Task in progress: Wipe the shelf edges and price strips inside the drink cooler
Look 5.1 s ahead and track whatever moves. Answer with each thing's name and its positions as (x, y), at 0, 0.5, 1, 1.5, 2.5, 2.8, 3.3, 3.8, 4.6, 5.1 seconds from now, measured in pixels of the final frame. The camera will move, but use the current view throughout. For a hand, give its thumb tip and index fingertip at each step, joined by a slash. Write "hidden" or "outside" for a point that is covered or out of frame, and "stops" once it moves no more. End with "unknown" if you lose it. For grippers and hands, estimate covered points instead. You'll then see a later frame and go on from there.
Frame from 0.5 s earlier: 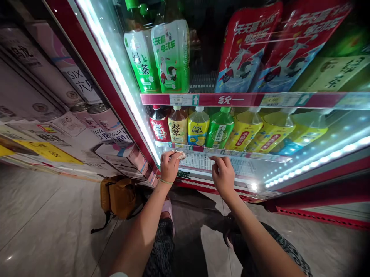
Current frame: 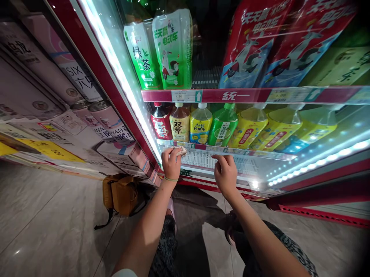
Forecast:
small crumpled white wiping cloth: (181, 151) (179, 157) (175, 155) (158, 148) (168, 152) (169, 154) (178, 151) (186, 156) (209, 153) (225, 161)
left hand: (180, 154)/(183, 151) (175, 157)/(179, 155) (171, 156)/(174, 153) (158, 153)/(160, 149) (165, 154)/(167, 151) (167, 155)/(169, 152) (174, 154)/(178, 151) (183, 155)/(188, 153) (205, 157)/(211, 155) (220, 161)/(225, 160)
right hand: (220, 162)/(212, 157) (219, 162)/(211, 157) (204, 163)/(197, 156) (202, 163)/(193, 152) (202, 163)/(193, 152) (201, 163)/(194, 152) (205, 161)/(206, 149) (212, 161)/(213, 149) (237, 161)/(249, 148) (247, 164)/(260, 149)

